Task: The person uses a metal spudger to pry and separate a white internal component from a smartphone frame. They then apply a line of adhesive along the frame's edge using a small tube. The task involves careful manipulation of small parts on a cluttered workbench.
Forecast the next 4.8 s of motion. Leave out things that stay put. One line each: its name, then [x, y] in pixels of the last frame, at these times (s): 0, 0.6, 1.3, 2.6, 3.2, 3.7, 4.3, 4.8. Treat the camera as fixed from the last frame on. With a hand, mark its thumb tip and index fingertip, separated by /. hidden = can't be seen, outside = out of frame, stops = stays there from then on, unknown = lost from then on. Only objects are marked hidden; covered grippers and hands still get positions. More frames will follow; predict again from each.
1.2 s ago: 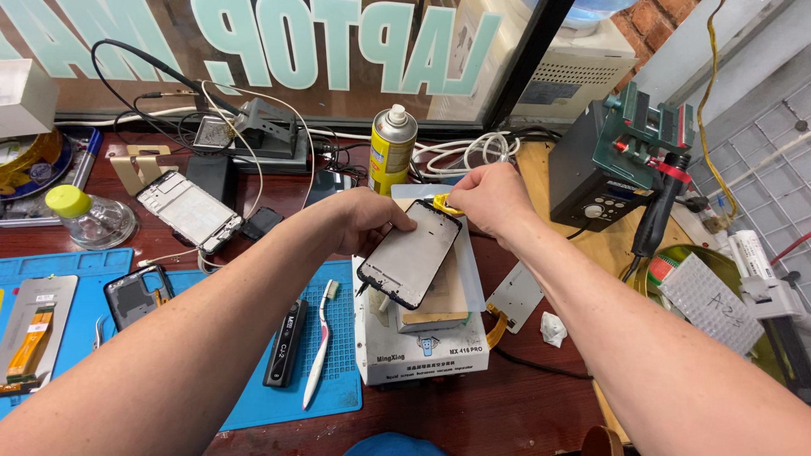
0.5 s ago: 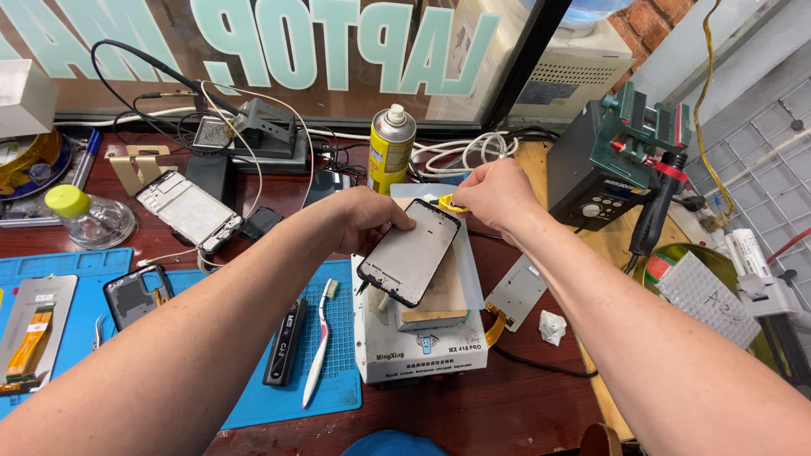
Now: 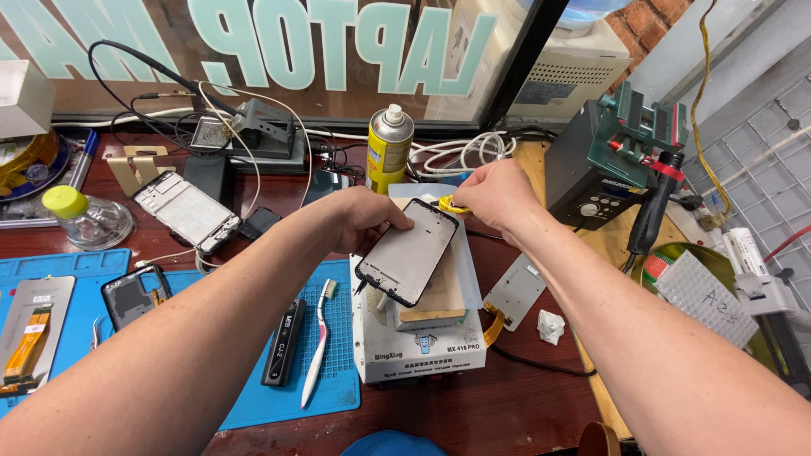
black phone frame with silver plate: [407, 252] [407, 252] [401, 252] [400, 255] [387, 249] [396, 233] [407, 238] [413, 240]
yellow utility knife: [452, 204] [461, 197] [484, 190] [455, 182] [450, 190] [476, 228] [489, 248] [413, 189]
left hand: [411, 223]/[402, 228] [412, 225]/[400, 226] [409, 226]/[397, 228] [368, 266]/[362, 282] [357, 266]/[354, 273] [354, 224]/[357, 228] [372, 210]/[376, 213] [378, 211]/[379, 212]
right hand: [458, 201]/[459, 204] [463, 190]/[466, 190] [485, 182]/[482, 179] [456, 173]/[455, 174] [450, 180]/[449, 182] [481, 218]/[479, 220] [494, 237]/[492, 239] [420, 187]/[420, 187]

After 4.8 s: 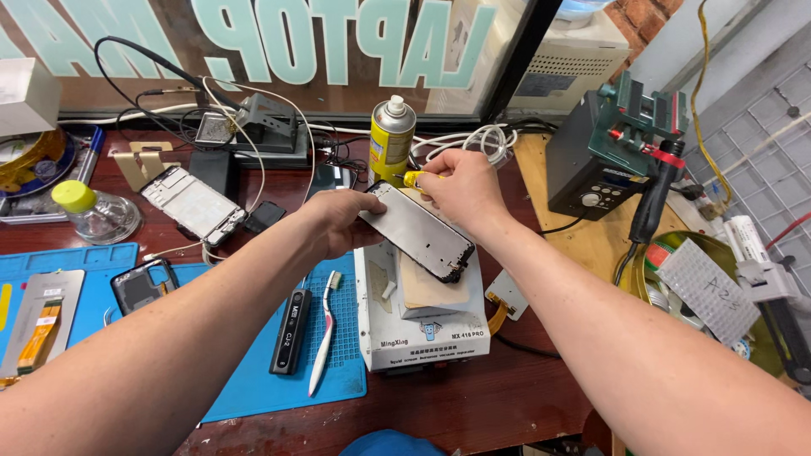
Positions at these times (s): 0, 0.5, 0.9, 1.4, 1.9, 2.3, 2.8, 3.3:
right hand: [424, 178]/[424, 178] [404, 182]/[411, 184] [406, 181]/[411, 183] [404, 182]/[412, 183] [405, 181]/[412, 182] [411, 182]/[417, 183] [419, 185]/[420, 190] [432, 189]/[431, 194]

